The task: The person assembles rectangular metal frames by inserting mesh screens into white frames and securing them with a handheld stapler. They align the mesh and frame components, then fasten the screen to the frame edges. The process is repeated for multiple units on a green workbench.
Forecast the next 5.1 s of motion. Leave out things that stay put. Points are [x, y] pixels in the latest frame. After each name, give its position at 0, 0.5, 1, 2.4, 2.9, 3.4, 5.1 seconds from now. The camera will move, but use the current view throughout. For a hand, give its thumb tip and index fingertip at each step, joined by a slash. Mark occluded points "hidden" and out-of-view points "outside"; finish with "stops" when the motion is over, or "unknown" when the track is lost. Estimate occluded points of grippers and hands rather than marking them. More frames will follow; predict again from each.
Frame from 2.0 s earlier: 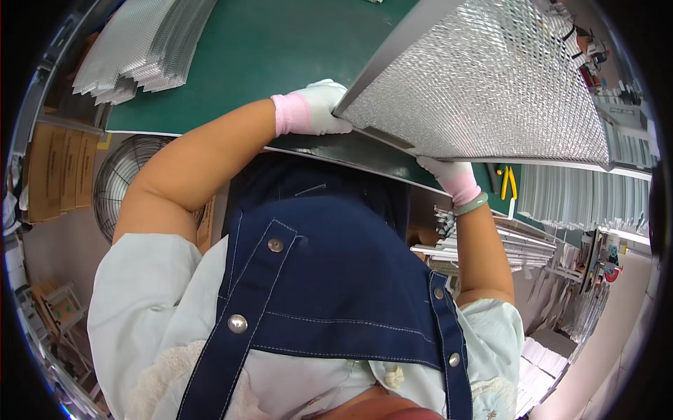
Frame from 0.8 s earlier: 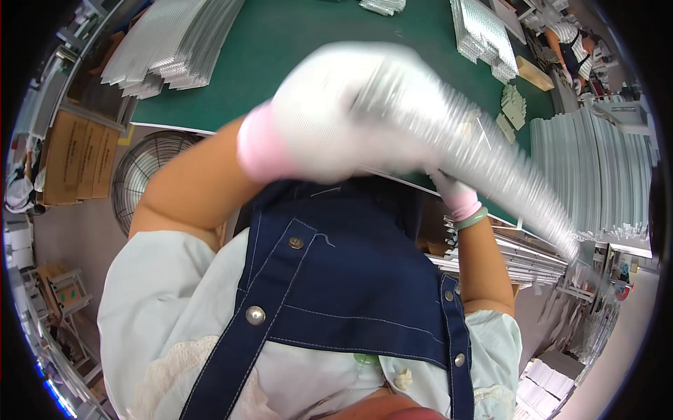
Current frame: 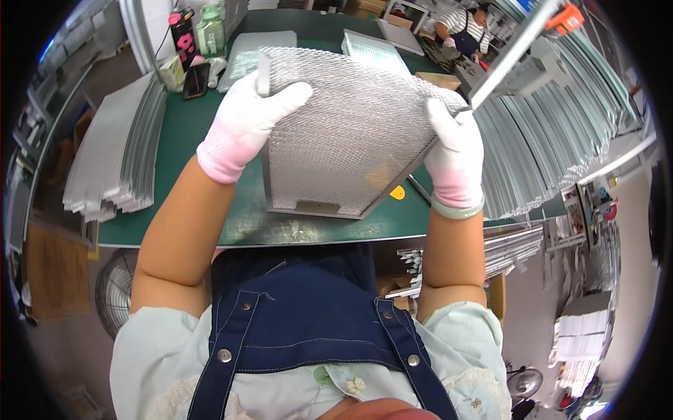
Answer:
framed metal mesh filter: [347, 142] [348, 138] [341, 139] [309, 202] [312, 204] [306, 214] [426, 144]
left hand: [311, 90]/[314, 77] [312, 95]/[314, 82] [310, 103]/[316, 82] [288, 138]/[270, 115] [286, 153]/[280, 115] [290, 154]/[278, 121] [368, 133]/[394, 73]
right hand: [426, 108]/[418, 89] [423, 104]/[433, 104] [418, 109]/[419, 73] [369, 155]/[361, 134] [378, 161]/[367, 140] [320, 149]/[319, 129] [471, 147]/[471, 113]

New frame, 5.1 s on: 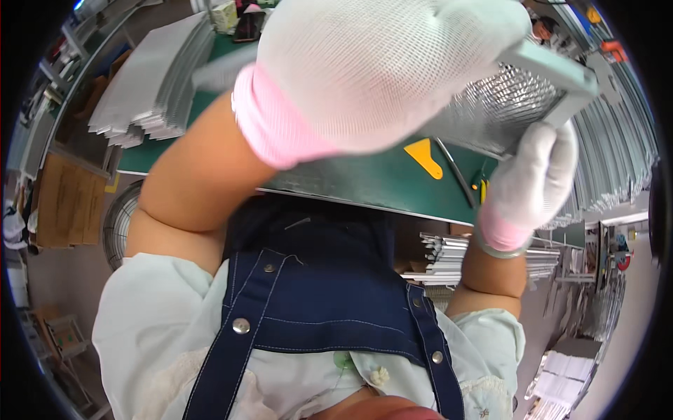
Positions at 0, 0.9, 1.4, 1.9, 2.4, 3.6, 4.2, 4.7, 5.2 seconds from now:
framed metal mesh filter: [489, 105] [362, 87] [361, 88] [372, 75] [406, 79] [396, 91] [404, 87] [343, 152] [354, 137]
small mallet with black handle: [452, 168] [486, 135] [495, 146] [471, 176] stops
orange power screwdriver with gray feeder: [605, 58] [605, 58] [605, 58] [605, 58] [594, 32] [529, 74] [553, 84] [596, 131] [573, 128]
left hand: [436, 75]/[470, 26] [422, 173]/[409, 144] [421, 172]/[407, 146] [414, 179]/[415, 148] [442, 170]/[456, 145] [454, 162]/[460, 137] [463, 165]/[461, 139] [405, 180]/[416, 160] [346, 60]/[336, 46]
right hand: [530, 123]/[533, 92] [479, 154]/[484, 141] [500, 173]/[492, 143] [527, 120]/[526, 112] unknown

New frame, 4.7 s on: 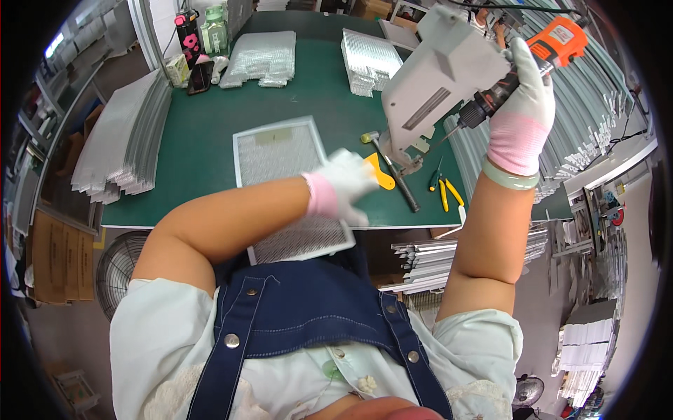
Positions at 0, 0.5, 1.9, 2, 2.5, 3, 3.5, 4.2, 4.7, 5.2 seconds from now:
framed metal mesh filter: [289, 184] [296, 168] [366, 214] [366, 214] [366, 215] [363, 220] [367, 219] [483, 78] hidden hidden
orange power screwdriver with gray feeder: [473, 84] [463, 90] [471, 80] [471, 79] [472, 79] [467, 81] [457, 68] [525, 69] stops
left hand: [351, 197]/[358, 176] [276, 99]/[267, 87] [347, 188]/[342, 180] [346, 187]/[345, 176] [348, 188]/[361, 169] [360, 192]/[353, 181] [339, 200]/[352, 179] [345, 248]/[386, 188] [286, 169]/[290, 142] [150, 138]/[146, 118]
right hand: [521, 47]/[515, 48] [503, 62]/[506, 70] unknown

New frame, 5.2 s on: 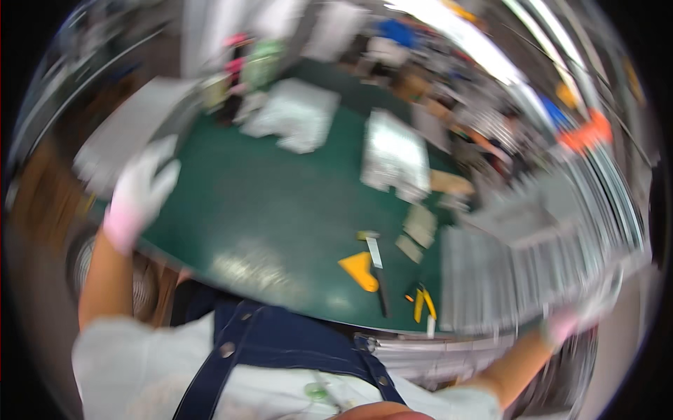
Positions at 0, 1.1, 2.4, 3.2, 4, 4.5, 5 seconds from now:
fine flat mesh sheet: [126, 126] [137, 104] [272, 227] stops
notched corrugated mesh sheet: [294, 112] [294, 112] [301, 112] [300, 103] [296, 97] [316, 78] [316, 72]
left hand: [167, 170]/[169, 146] [79, 102]/[80, 93] [280, 120]/[262, 107] [277, 102]/[276, 90] [269, 95]/[279, 85] [277, 108]/[276, 101] [284, 142]/[297, 122]
right hand: [607, 269]/[615, 255] [328, 292]/[335, 280] [315, 137]/[335, 135] [313, 132]/[333, 127] [336, 116]/[333, 119] [359, 119]/[347, 116] [366, 100]/[355, 98]

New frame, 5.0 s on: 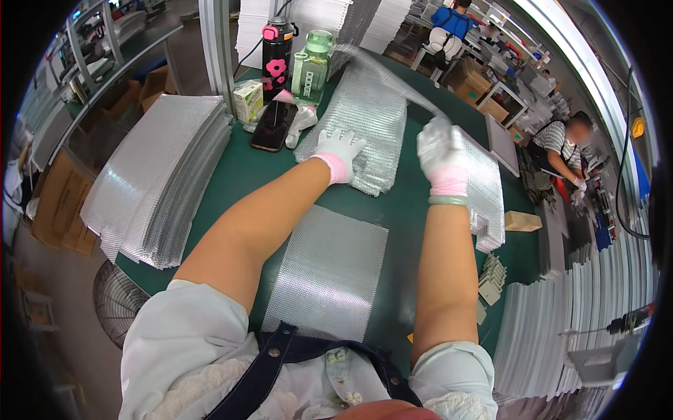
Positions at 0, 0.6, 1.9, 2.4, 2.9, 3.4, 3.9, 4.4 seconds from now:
notched corrugated mesh sheet: [389, 79] [429, 238] [329, 286] [328, 283] [331, 277] [328, 277] [324, 282] [336, 272]
left hand: [346, 169]/[362, 142] [356, 158]/[385, 187] [304, 286]/[283, 262] [294, 280]/[279, 261] [291, 282]/[278, 263] [289, 279]/[278, 262] [290, 277]/[290, 253] [315, 282]/[308, 244]
right hand: [455, 126]/[440, 120] [500, 317]/[482, 295] [354, 335]/[372, 337] [354, 335]/[373, 331] [354, 336]/[372, 331] [352, 334]/[371, 330] [349, 333]/[370, 325] [344, 328]/[366, 299]

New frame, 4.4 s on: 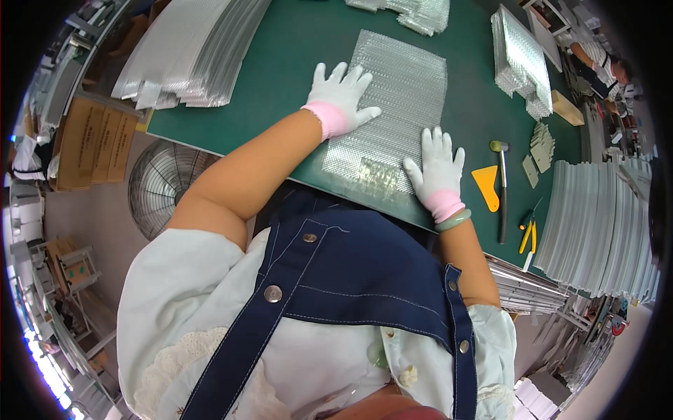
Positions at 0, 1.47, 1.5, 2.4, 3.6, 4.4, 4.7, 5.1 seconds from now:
notched shiny mesh sheet: [524, 58] [546, 39] [549, 38] [409, 12] [388, 111] stops
left hand: [375, 109]/[365, 73] [371, 114]/[361, 85] [371, 114]/[361, 85] [468, 99]/[463, 53] [357, 136]/[332, 122] [357, 135]/[326, 121] [359, 134]/[329, 121] [359, 142]/[330, 123]
right hand: [406, 161]/[427, 131] [589, 64]/[602, 88] [592, 69]/[598, 89] [453, 160]/[504, 120] [414, 162]/[441, 151] [411, 166]/[441, 153] [410, 167]/[440, 154] [405, 170]/[437, 158]

